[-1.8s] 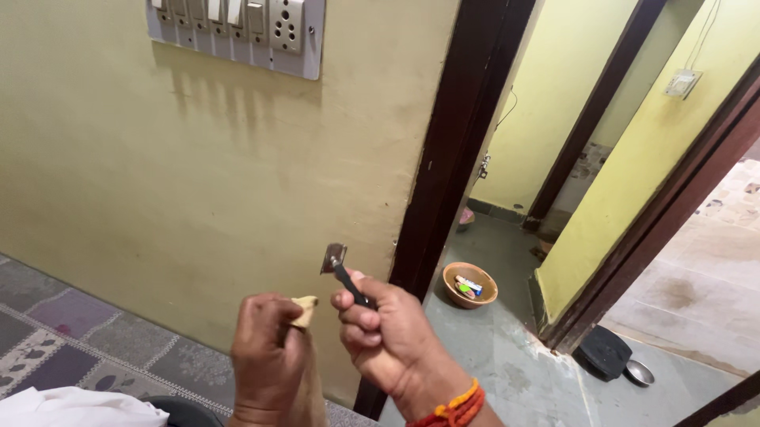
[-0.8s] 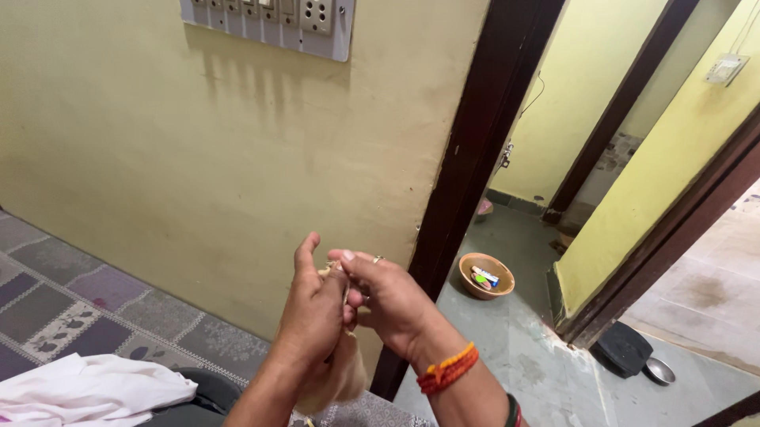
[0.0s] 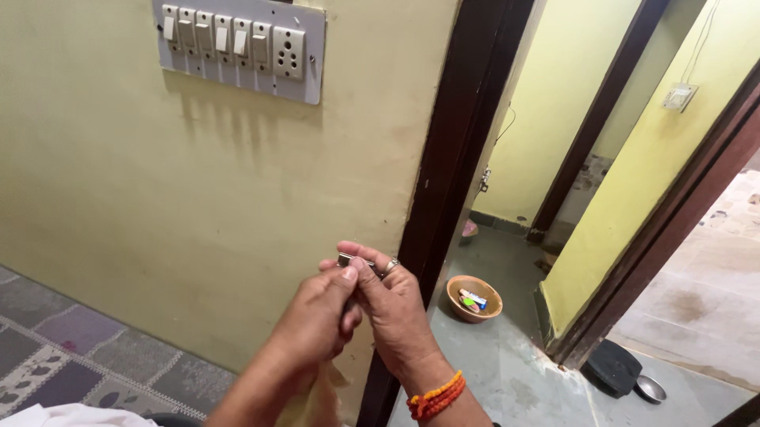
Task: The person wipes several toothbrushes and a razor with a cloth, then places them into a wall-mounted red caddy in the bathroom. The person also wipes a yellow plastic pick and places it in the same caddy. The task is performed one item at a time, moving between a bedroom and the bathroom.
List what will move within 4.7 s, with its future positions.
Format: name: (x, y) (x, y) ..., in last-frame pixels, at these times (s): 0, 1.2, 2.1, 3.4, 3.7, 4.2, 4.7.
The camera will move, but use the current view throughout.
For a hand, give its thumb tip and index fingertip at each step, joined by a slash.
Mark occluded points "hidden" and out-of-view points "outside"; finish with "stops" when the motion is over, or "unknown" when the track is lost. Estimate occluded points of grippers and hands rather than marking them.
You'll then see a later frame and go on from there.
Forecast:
black-handled safety razor: (354, 266) (341, 304) (516, 258) (709, 164) (714, 135) outside outside
pale yellow cloth: (318, 397) (140, 419) hidden hidden hidden hidden hidden
left hand: (349, 269)/(358, 299) (257, 333)/(248, 341) (516, 244)/(514, 242) (688, 152)/(685, 134) (697, 126)/(698, 110) outside outside
right hand: (358, 262)/(342, 252) (359, 267)/(363, 250) (525, 242)/(508, 215) (711, 150)/(701, 132) (715, 123)/(708, 109) outside outside

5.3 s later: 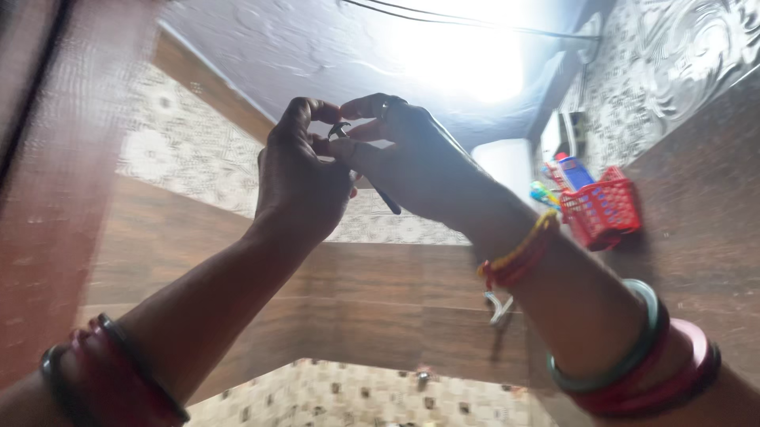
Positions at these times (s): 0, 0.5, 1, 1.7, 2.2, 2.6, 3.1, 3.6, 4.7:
black-handled safety razor: (366, 173) (514, 138) (593, 139) (618, 162) (619, 163) (620, 164) (621, 165) hidden hidden
left hand: (353, 160)/(339, 116) (505, 120)/(488, 100) (585, 117)/(577, 102) (614, 122)/(607, 113) (630, 139)/(621, 135) (650, 147)/(616, 156) (623, 182)/(594, 174) (499, 207)/(474, 203) outside
right hand: (338, 150)/(340, 118) (548, 140)/(543, 115) (672, 231)/(664, 203) (669, 226)/(644, 173) (669, 236)/(644, 181) (664, 240)/(643, 188) (649, 226)/(646, 201) (514, 203)/(512, 205) outside/(60, 238)

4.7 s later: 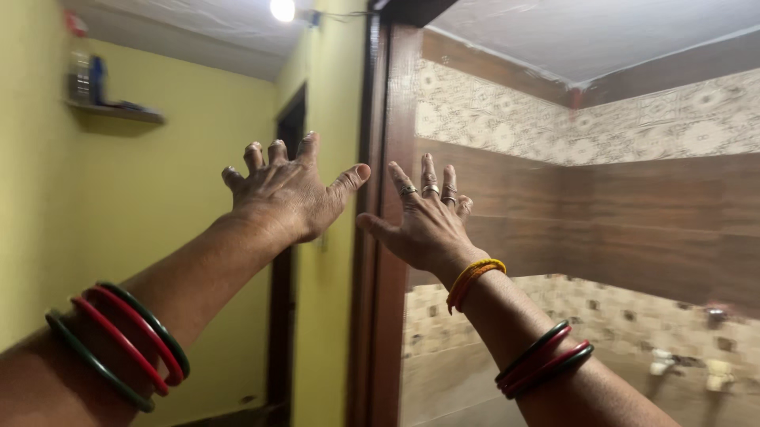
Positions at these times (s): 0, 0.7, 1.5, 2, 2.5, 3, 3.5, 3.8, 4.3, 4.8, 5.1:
left hand: (362, 169)/(311, 134) (171, 247)/(44, 193) unknown
right hand: (359, 227)/(393, 163) (102, 345)/(134, 224) unknown

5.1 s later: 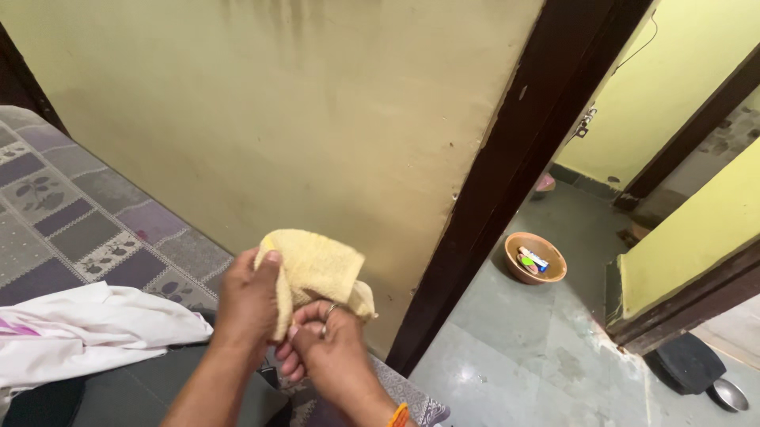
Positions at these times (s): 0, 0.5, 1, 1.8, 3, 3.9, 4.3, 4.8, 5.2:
pale yellow cloth: (311, 273) (312, 297) (329, 339) (258, 286) (275, 379) (247, 370) (244, 348) (171, 402) (112, 376)
yellow plastic pick: (269, 289) (278, 236) (351, 221) (259, 231) (348, 201) (254, 259) (267, 301) (283, 213) (267, 273)
left hand: (273, 256)/(274, 254) (284, 254)/(291, 258) (304, 277)/(302, 286) (226, 183)/(252, 223) (301, 257)/(293, 282) (239, 204)/(258, 227) (278, 231)/(282, 250) (195, 304)/(191, 318) (220, 281)/(216, 286)
right hand: (295, 332)/(291, 329) (338, 260)/(339, 266) (375, 176)/(349, 186) (290, 245)/(277, 272) (364, 171)/(347, 177) (256, 238)/(259, 243) (260, 208)/(245, 217) (312, 150)/(297, 151) (278, 198)/(266, 191)

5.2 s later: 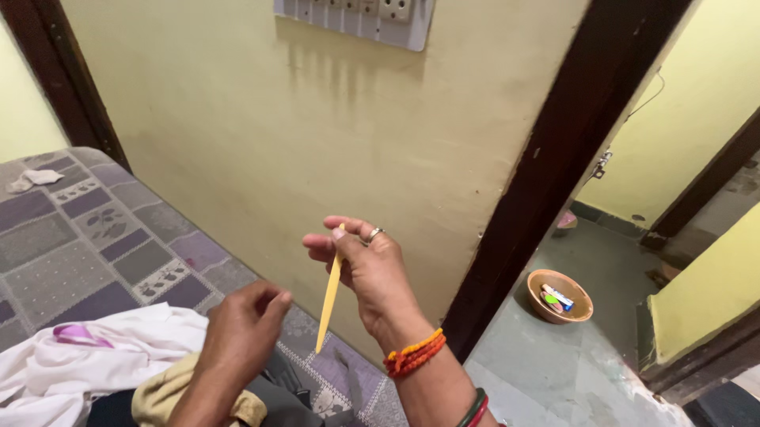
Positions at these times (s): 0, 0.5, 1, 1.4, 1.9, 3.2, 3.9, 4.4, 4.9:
yellow plastic pick: (330, 291) (438, 269) outside outside outside outside outside hidden hidden
left hand: (283, 299)/(277, 304) (446, 241)/(445, 243) outside outside outside outside outside unknown
right hand: (340, 230)/(329, 225) (452, 206)/(436, 198) outside outside outside outside outside unknown

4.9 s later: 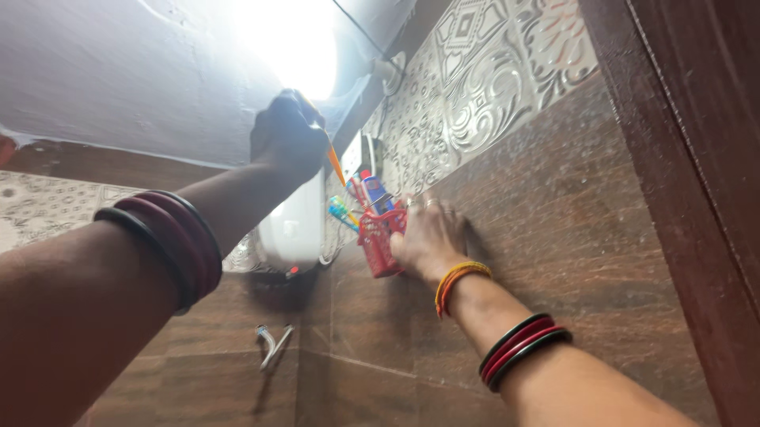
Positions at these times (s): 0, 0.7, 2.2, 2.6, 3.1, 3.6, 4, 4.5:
yellow plastic pick: (331, 155) (380, 173) (390, 192) hidden hidden hidden hidden hidden
left hand: (319, 130)/(313, 122) (381, 167)/(373, 161) (384, 165)/(388, 169) (388, 184)/(393, 173) (335, 200)/(333, 184) (102, 222)/(84, 191) outside unknown
right hand: (397, 234)/(408, 197) (389, 235)/(396, 192) (390, 238)/(397, 195) (402, 240)/(410, 203) (352, 208)/(372, 184) (89, 246)/(114, 205) outside unknown

